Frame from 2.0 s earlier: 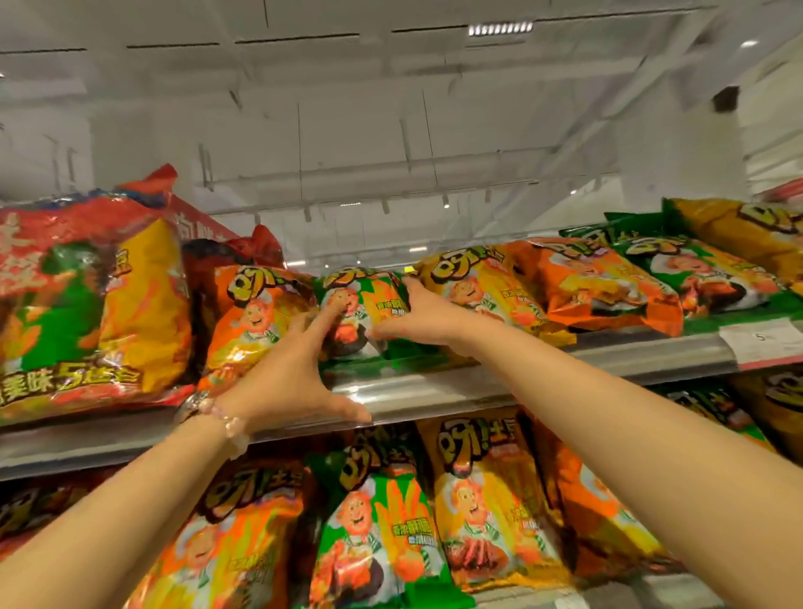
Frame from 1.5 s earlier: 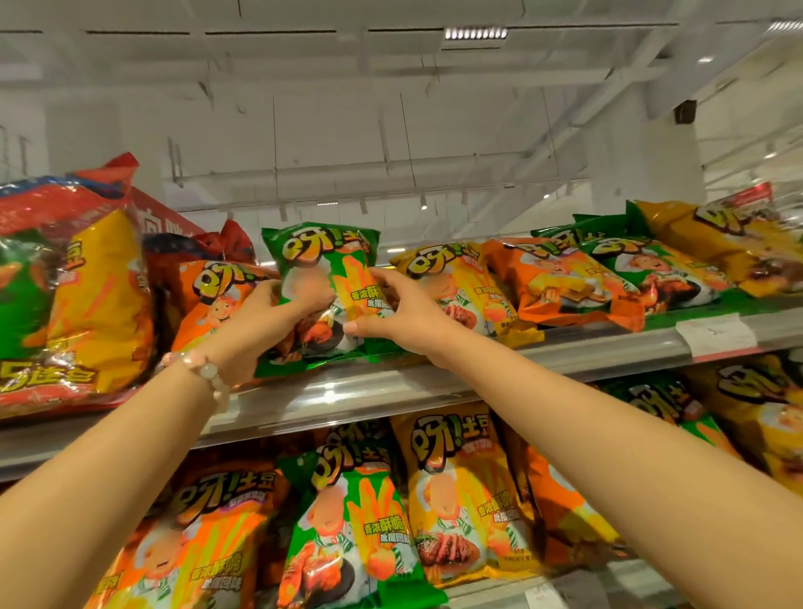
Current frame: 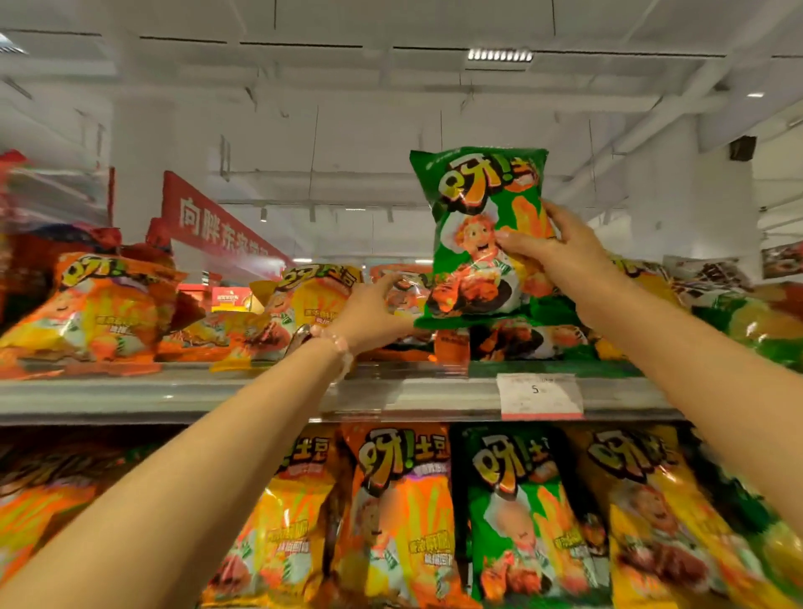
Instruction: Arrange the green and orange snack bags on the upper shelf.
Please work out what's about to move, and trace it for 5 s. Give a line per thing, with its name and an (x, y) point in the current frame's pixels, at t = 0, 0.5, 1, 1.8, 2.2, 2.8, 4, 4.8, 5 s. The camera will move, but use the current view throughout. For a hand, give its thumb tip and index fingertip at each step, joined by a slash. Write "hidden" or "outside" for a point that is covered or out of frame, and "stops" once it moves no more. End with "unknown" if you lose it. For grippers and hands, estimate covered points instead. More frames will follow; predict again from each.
green snack bag: (487, 236) (491, 235) (404, 237) (356, 268) (403, 256) (508, 248) (470, 275) (357, 222) (307, 233)
orange snack bag: (408, 301) (393, 256) (243, 237) (210, 307) (225, 315) (190, 308) stops
yellow snack bag: (642, 291) (642, 291) (642, 291) (642, 291) (642, 291) (642, 291) (593, 305) (486, 253) (433, 267)
left hand: (440, 325)/(410, 274) (419, 288)/(384, 242) (226, 263)/(204, 206) (181, 333)/(169, 291) (216, 321)/(190, 274) (427, 282)/(395, 310) (479, 275)/(456, 263) (355, 219)/(352, 218) (307, 227)/(313, 226)
right hand: (493, 233)/(524, 199) (505, 231)/(527, 201) (411, 228)/(451, 201) (362, 273)/(410, 238) (410, 253)/(453, 219) (514, 246)/(550, 205) (620, 297)/(649, 269) (494, 230)/(534, 205) (429, 247)/(474, 225)

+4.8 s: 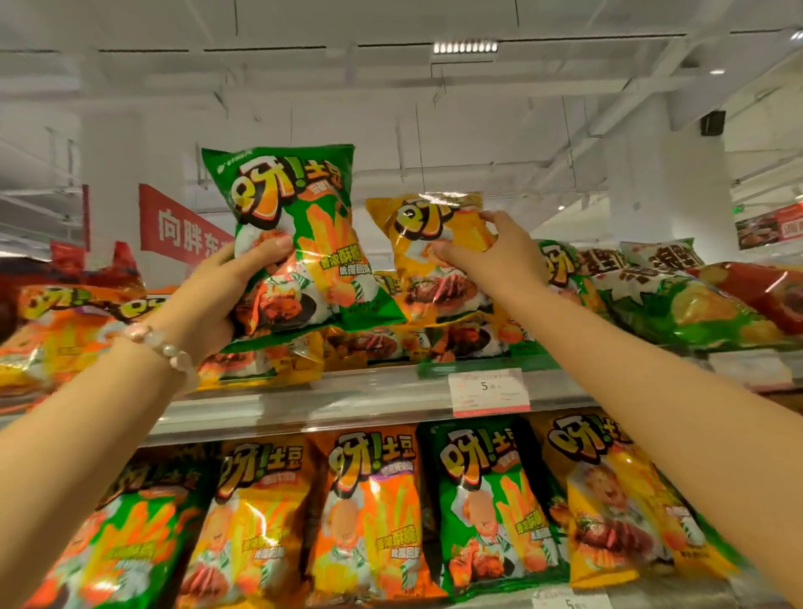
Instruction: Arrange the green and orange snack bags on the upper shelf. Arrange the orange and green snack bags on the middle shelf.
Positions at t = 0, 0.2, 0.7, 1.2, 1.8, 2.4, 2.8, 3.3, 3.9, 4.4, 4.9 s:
green snack bag: (299, 241) (256, 256) (262, 285) (358, 267) (516, 224) (571, 263) (559, 296) (561, 285) stops
yellow snack bag: (437, 257) (386, 274) (367, 312) (371, 318) (376, 326) stops
yellow snack bag: (621, 500) (621, 500) (621, 500) (621, 500) (621, 500) (621, 500) (621, 500) (621, 500) (621, 500) (607, 478) (538, 497)
left hand: (293, 240)/(297, 237) (247, 252)/(259, 248) (235, 290)/(250, 286) (339, 272)/(343, 268) (535, 244)/(483, 236) (542, 396)/(512, 306) (541, 398)/(512, 311) (534, 418)/(519, 360) outside/(521, 486) outside/(521, 487) (430, 533)/(365, 466)
right hand: (432, 238)/(474, 210) (375, 258)/(421, 232) (356, 298)/(408, 279) (394, 241)/(421, 213) (546, 238)/(573, 178) (617, 285)/(636, 235) (599, 296)/(603, 278) (638, 329)/(641, 288) (612, 544)/(599, 446) (623, 536)/(633, 451) (556, 581)/(562, 466)

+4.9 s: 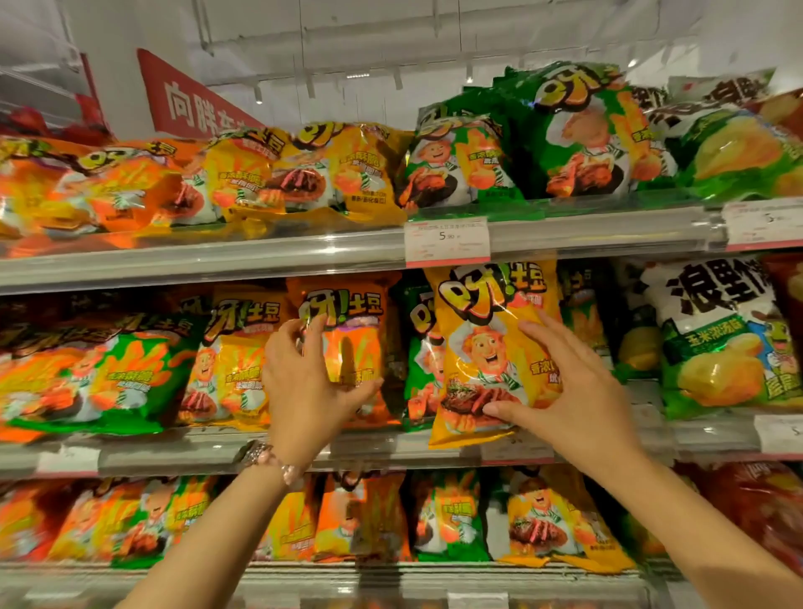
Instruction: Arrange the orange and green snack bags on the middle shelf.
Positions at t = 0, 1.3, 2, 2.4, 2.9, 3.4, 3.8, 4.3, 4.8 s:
yellow snack bag: (492, 349) (324, 350) (342, 348) stops
orange snack bag: (345, 345) (184, 357) (197, 362) (217, 360) (209, 357) (132, 357) (135, 352) (151, 359) (151, 359)
green snack bag: (125, 377) (125, 377) (125, 377) (142, 368) (135, 363) (18, 376) outside (68, 383) (251, 374)
left hand: (381, 373)/(324, 316) (201, 399)/(148, 315) (216, 422)/(150, 323) (95, 380)/(72, 338) (92, 384)/(62, 359) outside outside outside (203, 451)/(178, 387)
right hand: (483, 412)/(512, 316) (297, 399)/(335, 335) (190, 399)/(258, 332) (211, 380)/(274, 323) (204, 373)/(274, 325) (123, 364)/(192, 326) (121, 372)/(185, 342) (80, 361)/(160, 335) (194, 381)/(304, 336)

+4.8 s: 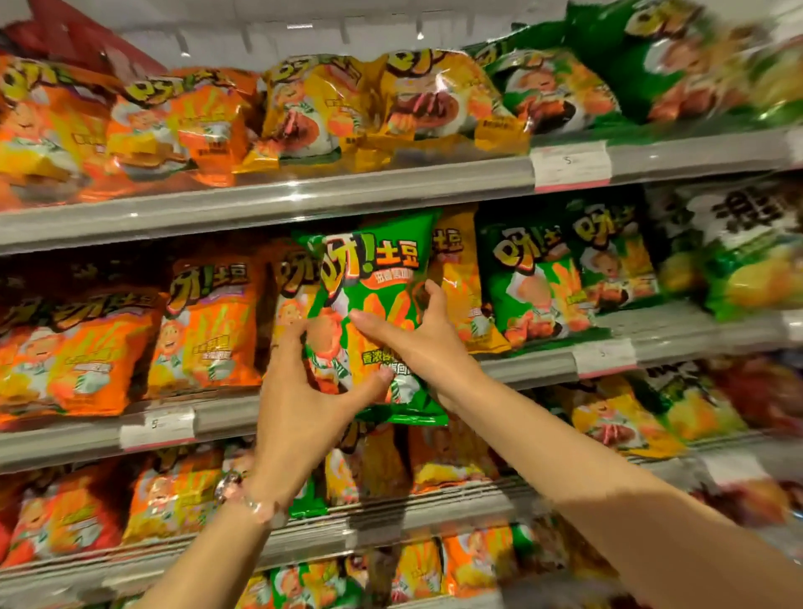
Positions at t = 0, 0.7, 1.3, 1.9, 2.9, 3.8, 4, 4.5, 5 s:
green snack bag: (370, 314) (622, 261) (621, 261) (616, 262) (624, 257) stops
yellow snack bag: (615, 417) (615, 417) (615, 417) (615, 417) (608, 415) (587, 426) (569, 429) (555, 429) (467, 439)
orange snack bag: (449, 455) (449, 455) (449, 455) (449, 455) (449, 455) (449, 455) (448, 439) (445, 446) (378, 472)
left hand: (395, 375)/(334, 322) (552, 387)/(537, 289) (543, 373)/(550, 280) (536, 379)/(546, 309) (520, 475)/(536, 422) (493, 446)/(458, 417) (484, 451)/(415, 433) (471, 447)/(420, 429) (393, 504)/(359, 448)
right hand: (351, 315)/(421, 271) (642, 245)/(659, 232) (651, 249)/(655, 233) (661, 258)/(658, 239) (594, 422)/(617, 389) (581, 436)/(604, 385) (556, 443)/(582, 387) (546, 429)/(577, 396) (453, 449)/(491, 394)

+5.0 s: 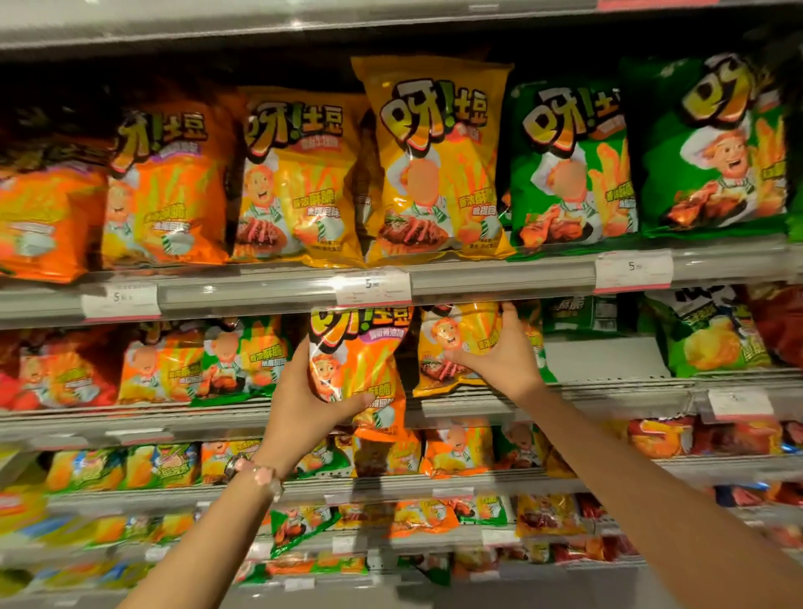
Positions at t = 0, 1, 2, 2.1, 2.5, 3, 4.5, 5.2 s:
yellow snack bag: (458, 345) (438, 344) stops
orange snack bag: (360, 368) (283, 384) (316, 381) (316, 380) (307, 373) (230, 358) (155, 375) hidden
green snack bag: (241, 360) (241, 360) (262, 353) (257, 353) (206, 369) (113, 397) (443, 391) (593, 336)
left hand: (370, 400)/(338, 343) (324, 408)/(281, 348) (271, 375)/(206, 334) (267, 371)/(200, 330) (207, 398)/(147, 337) (113, 451)/(31, 386) (402, 433)/(384, 374) (444, 390)/(465, 324)
right hand: (442, 354)/(493, 302) (287, 397)/(341, 356) (353, 397)/(367, 370) (354, 398)/(364, 370) (343, 381)/(363, 352) (253, 350)/(297, 323) (433, 389)/(459, 374) (610, 312)/(630, 299)

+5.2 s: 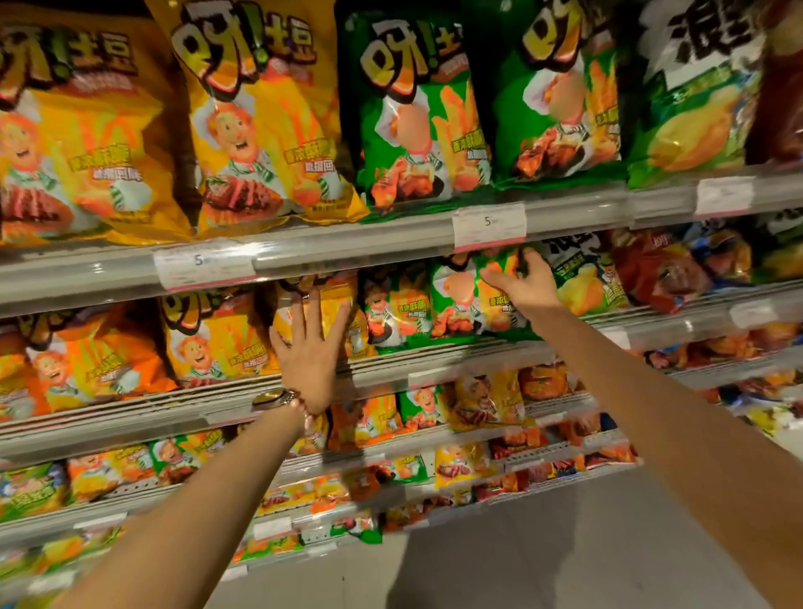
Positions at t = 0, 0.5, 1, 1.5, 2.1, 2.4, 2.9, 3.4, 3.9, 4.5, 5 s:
yellow snack bag: (487, 399) (487, 399) (487, 399) (487, 399) (487, 399) (484, 395) (482, 401) (447, 418) (445, 421) (374, 416) (363, 414)
orange snack bag: (366, 421) (366, 421) (366, 421) (366, 421) (366, 421) (366, 421) (366, 421) (367, 413) (364, 423) (280, 458) (267, 468)
left hand: (329, 366)/(339, 295) (314, 356)/(342, 295) (341, 373)/(363, 311) (390, 370)/(404, 321) (396, 396)/(408, 354) (405, 464)/(418, 406) (373, 459)/(396, 409) (383, 422)/(337, 402) (384, 427)/(347, 404) (309, 484)/(261, 448) (298, 493)/(252, 459)
right hand: (481, 270)/(503, 255) (480, 278)/(486, 292) (443, 316)/(481, 276) (452, 320)/(467, 284) (495, 407)/(517, 382) (482, 392)/(513, 365) (482, 398)/(502, 372) (446, 427)/(468, 396) (439, 431)/(465, 400) (365, 410)/(391, 385) (348, 410)/(385, 382)

